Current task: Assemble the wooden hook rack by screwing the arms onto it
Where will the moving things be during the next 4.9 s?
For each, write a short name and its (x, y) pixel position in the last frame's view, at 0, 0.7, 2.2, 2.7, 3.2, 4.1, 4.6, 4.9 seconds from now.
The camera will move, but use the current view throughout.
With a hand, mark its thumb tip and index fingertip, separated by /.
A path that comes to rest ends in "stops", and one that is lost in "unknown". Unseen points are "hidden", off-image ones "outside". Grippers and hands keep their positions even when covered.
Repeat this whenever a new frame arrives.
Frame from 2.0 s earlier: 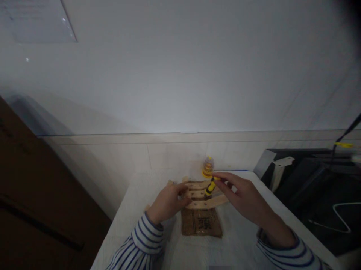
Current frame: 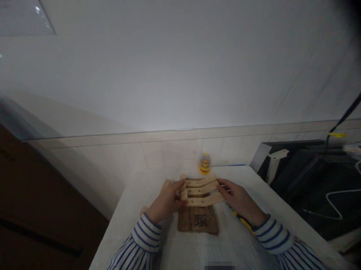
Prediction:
light wooden hook arm: (162, 189) (162, 189) (155, 208) (157, 202) (180, 210) (210, 216) (214, 218) (215, 218)
left hand: (184, 203)/(187, 181) (187, 204)/(187, 181) (146, 223)/(145, 223) (136, 225)/(138, 214) (152, 239)/(154, 223) (188, 232)/(184, 218) (193, 226)/(192, 212) (193, 224)/(192, 212)
right hand: (218, 185)/(213, 181) (219, 192)/(216, 183) (219, 210)/(213, 200) (217, 214)/(210, 203) (218, 229)/(208, 205) (239, 221)/(230, 207) (238, 218)/(232, 208) (238, 216)/(232, 206)

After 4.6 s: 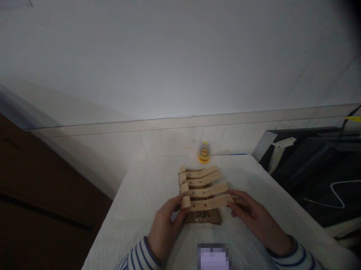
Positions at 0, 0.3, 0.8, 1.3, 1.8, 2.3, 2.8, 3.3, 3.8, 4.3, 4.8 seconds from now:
right hand: (230, 203)/(225, 194) (230, 202)/(226, 193) (229, 199)/(225, 191) (229, 200)/(226, 192) (229, 198)/(226, 192) (228, 198)/(225, 192) (228, 198)/(225, 191) (228, 199)/(226, 191) (228, 199)/(226, 191) (227, 199)/(226, 192) (232, 197)/(233, 189)

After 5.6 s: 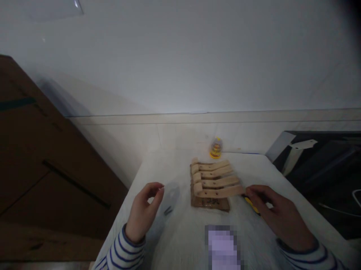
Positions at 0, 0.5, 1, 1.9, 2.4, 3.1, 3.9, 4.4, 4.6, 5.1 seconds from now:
light wooden hook arm: (219, 193) (219, 193) (219, 193) (219, 193) (219, 193) (219, 193) (214, 193) (212, 192) stops
small metal screw: (169, 213) (169, 213) (166, 215) (168, 222) (188, 218) (203, 204) (217, 192) (216, 193) hidden hidden
left hand: (163, 189)/(163, 188) (156, 219)/(160, 219) (154, 217)/(159, 215) (153, 216)/(158, 209) (154, 215)/(158, 210) (207, 212)/(210, 209) (205, 203)/(210, 195) (206, 203)/(210, 196) (206, 202)/(210, 196) (209, 200)/(211, 196)
right hand: (247, 194)/(246, 191) (196, 222)/(193, 224) (168, 217)/(167, 218) (167, 220)/(168, 221) (193, 222)/(183, 221) (231, 197)/(224, 195) (221, 189)/(221, 193) (218, 189)/(219, 194) stops

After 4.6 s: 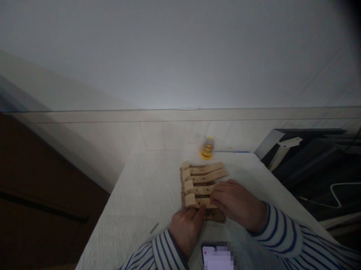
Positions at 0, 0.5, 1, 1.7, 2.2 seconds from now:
left hand: (200, 216)/(204, 207) (204, 216)/(206, 210) (190, 204)/(186, 191) (190, 204)/(188, 198) (190, 204)/(188, 198)

